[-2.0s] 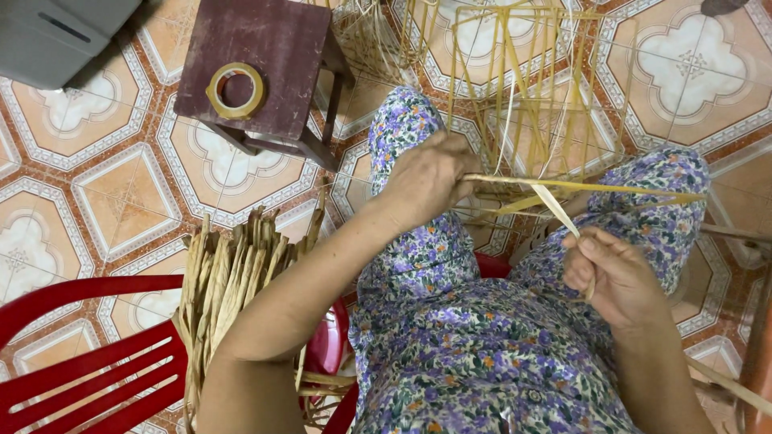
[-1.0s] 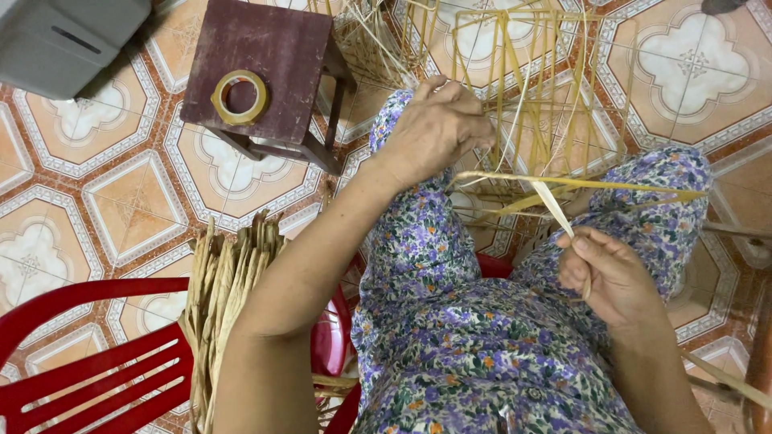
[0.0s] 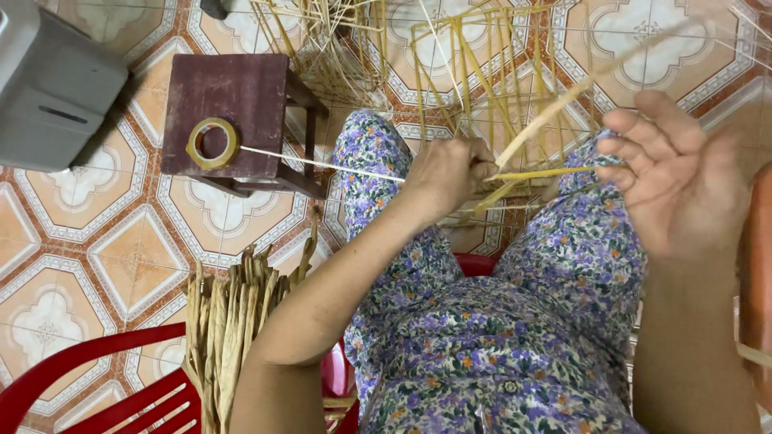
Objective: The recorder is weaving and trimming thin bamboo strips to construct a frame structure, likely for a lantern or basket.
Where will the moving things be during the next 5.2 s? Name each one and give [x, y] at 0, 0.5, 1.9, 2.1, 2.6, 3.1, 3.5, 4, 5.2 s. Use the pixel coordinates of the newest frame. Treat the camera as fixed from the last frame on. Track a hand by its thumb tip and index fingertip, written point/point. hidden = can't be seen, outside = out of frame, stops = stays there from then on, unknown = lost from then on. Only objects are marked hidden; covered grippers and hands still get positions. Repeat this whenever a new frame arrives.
short flat dried fiber strip: [561, 102] [500, 195] [506, 211] [518, 198] [557, 107] [486, 140] [486, 125] [484, 116] [487, 122]
left hand: [493, 173]/[490, 169] [482, 187]/[494, 187] [493, 191]/[494, 193] [487, 193]/[493, 160] [487, 173]/[483, 177] [485, 165]/[478, 173] [482, 168]/[475, 172] [478, 173]/[477, 168] [497, 161]/[493, 152]
right hand: [690, 130]/[624, 120] [503, 216]/[508, 193] [505, 219]/[504, 207] [543, 210]/[529, 221] [707, 147]/[691, 115] outside outside unknown

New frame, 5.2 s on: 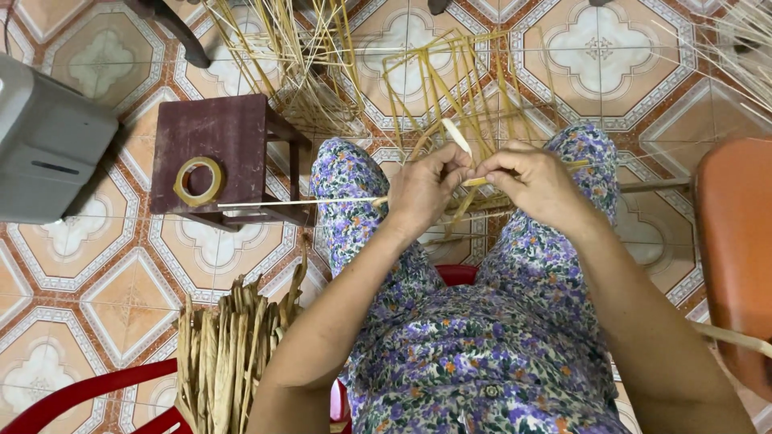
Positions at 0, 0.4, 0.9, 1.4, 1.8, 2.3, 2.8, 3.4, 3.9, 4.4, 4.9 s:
yellow frame with woven strips: [476, 190] [479, 191] [484, 188] [481, 186] [479, 187] [487, 189] [482, 187] [498, 191] stops
short flat dried fiber strip: [457, 136] [464, 205] [474, 196] [496, 222] [509, 205] [474, 151] [491, 179] [500, 230] [527, 238] [504, 130] [499, 192]
thin white bamboo strip: [567, 159] [551, 167] [564, 164] [547, 159] [549, 159] hidden hidden [549, 166] [538, 164] [544, 168] [550, 173]
left hand: [471, 172]/[466, 164] [470, 176]/[458, 176] [463, 195]/[464, 194] [454, 194]/[463, 186] [459, 194]/[465, 184] [473, 196]/[473, 176] [462, 188]/[466, 177] [480, 192]/[492, 177] [475, 194]/[490, 184] [487, 175]/[488, 177] [482, 183]/[480, 186]
right hand: [489, 177]/[483, 174] [480, 221]/[479, 205] [472, 214]/[475, 204] [513, 204]/[503, 207] [511, 202]/[494, 210] [468, 133]/[475, 139] [514, 168]/[508, 169] [498, 227]/[490, 218] [542, 244]/[526, 248] [567, 176]/[544, 166] [496, 197]/[498, 182]

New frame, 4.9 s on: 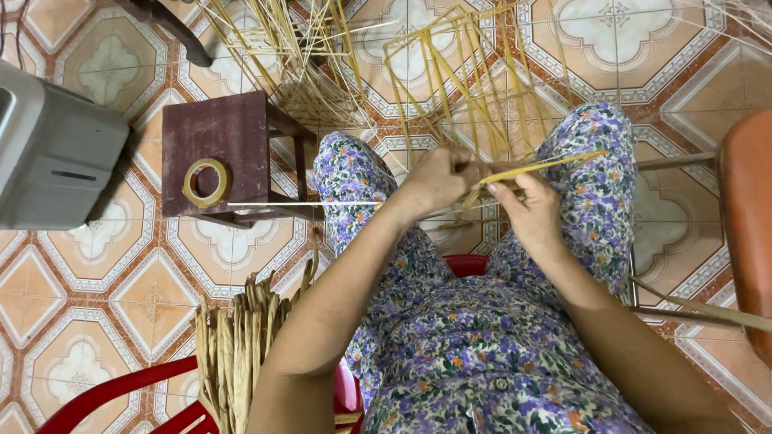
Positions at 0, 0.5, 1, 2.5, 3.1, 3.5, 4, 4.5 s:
short flat dried fiber strip: [497, 183] [532, 231] [497, 151] [521, 203] [536, 207] [530, 139] [513, 187] [517, 139]
thin white bamboo strip: [549, 160] [543, 162] hidden [384, 166] [388, 178] [385, 188] [381, 194] [381, 193]
left hand: [478, 175]/[478, 178] [489, 193]/[486, 180] [484, 168]/[477, 164] [528, 157]/[516, 174] [483, 135]/[493, 151] [512, 180]/[492, 169] [507, 171]/[491, 170] [520, 169]/[492, 166]
right hand: [495, 188]/[496, 174] [513, 197]/[500, 196] [499, 192]/[505, 157] [521, 205]/[511, 205] [535, 202]/[519, 208] [558, 152]/[528, 153] [516, 195]/[516, 184] [579, 161]/[551, 168]

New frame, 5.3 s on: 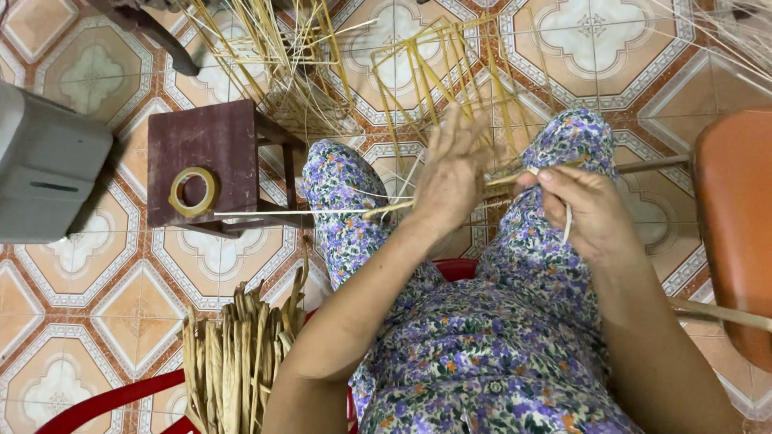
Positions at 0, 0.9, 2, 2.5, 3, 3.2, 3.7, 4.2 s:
yellow frame with woven strips: [489, 188] [474, 196] [471, 195] [474, 190] [476, 185] [474, 187] [464, 192] [478, 183]
thin white bamboo strip: [376, 195] [357, 197] [353, 196] [359, 192] [358, 188] [360, 187] [365, 185] [375, 179]
long thin white bamboo strip: hidden hidden hidden hidden hidden outside [552, 139] [625, 192]
left hand: [457, 163]/[488, 118] [484, 174]/[482, 183] [478, 173]/[480, 180] [482, 169]/[484, 176] [483, 169]/[485, 178] [485, 170]/[488, 177] [483, 169]/[485, 165] [491, 165]/[490, 162]
right hand: [544, 174]/[528, 180] outside unknown

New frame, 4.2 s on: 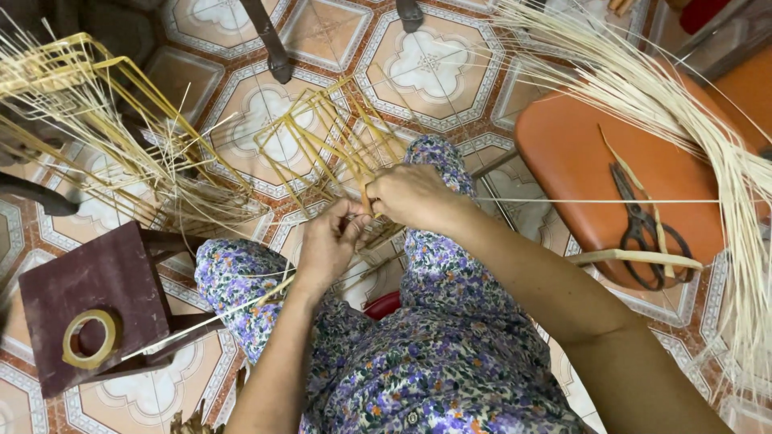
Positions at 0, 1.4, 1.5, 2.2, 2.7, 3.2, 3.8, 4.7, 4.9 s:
short flat dried fiber strip: hidden [365, 196] [364, 195] [367, 199] [363, 197] [393, 231] [407, 221] [369, 270] [369, 273]
long thin white bamboo strip: [482, 200] [391, 202] [384, 208] [445, 151] [458, 150] [525, 203] [467, 161] [483, 148] [492, 137]
right hand: [373, 208]/[378, 211] [388, 200]/[389, 194] [387, 207]/[388, 200] [378, 214]/[378, 209] [381, 215]/[380, 210] [410, 231]/[404, 225] [421, 230]/[409, 236] [357, 184]/[368, 189] [438, 191]/[433, 177]

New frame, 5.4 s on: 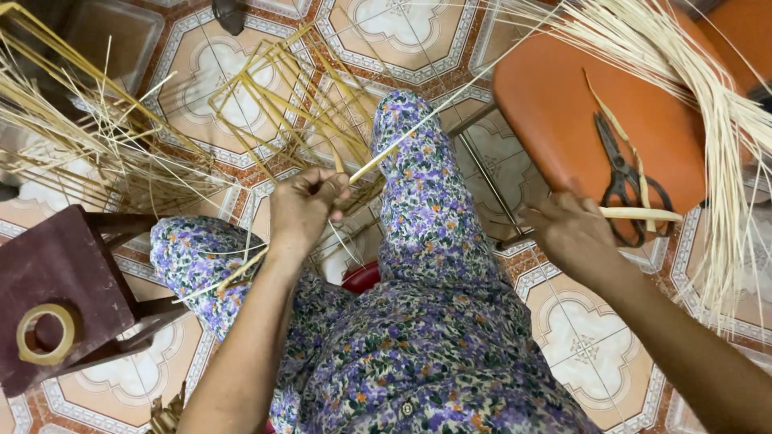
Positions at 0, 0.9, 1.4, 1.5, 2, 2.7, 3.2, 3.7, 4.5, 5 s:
yellow frame with woven strips: [344, 203] [328, 211] [314, 223] [312, 223] [315, 225] [313, 227] [315, 227] [316, 226] [322, 223] [313, 220]
short flat dried fiber strip: [344, 241] [366, 226] [379, 217] [378, 216] [374, 228] [345, 194] hidden hidden hidden hidden
long flat dried fiber strip: [609, 212] [408, 165] [370, 173] [368, 173] [420, 162] [418, 135] [306, 171] [368, 155] [395, 238] [485, 230]
thin white bamboo strip: [235, 251] [213, 269] [216, 270] [214, 270] [217, 272] [216, 278] [220, 273] [220, 276] [223, 272] [215, 268]
long thin white bamboo strip: [446, 102] [424, 110] [428, 110] [425, 110] [420, 129] [429, 121] [401, 162] [416, 147] [413, 139] [408, 146]
left hand: [341, 179]/[347, 183] [326, 201]/[330, 182] [323, 214]/[329, 193] [325, 212]/[329, 196] [329, 206]/[333, 204] [324, 200]/[334, 209] [329, 208]/[312, 192] [330, 199]/[331, 198] [334, 226]/[342, 201] [332, 217]/[331, 195]
right hand: [542, 227]/[528, 212] [429, 165]/[425, 156] [385, 174]/[382, 165] [385, 173]/[383, 164] [341, 229]/[334, 219] [362, 193]/[359, 182] [298, 157]/[306, 155] [369, 233]/[359, 227] [407, 250]/[394, 249] [533, 253]/[521, 264]

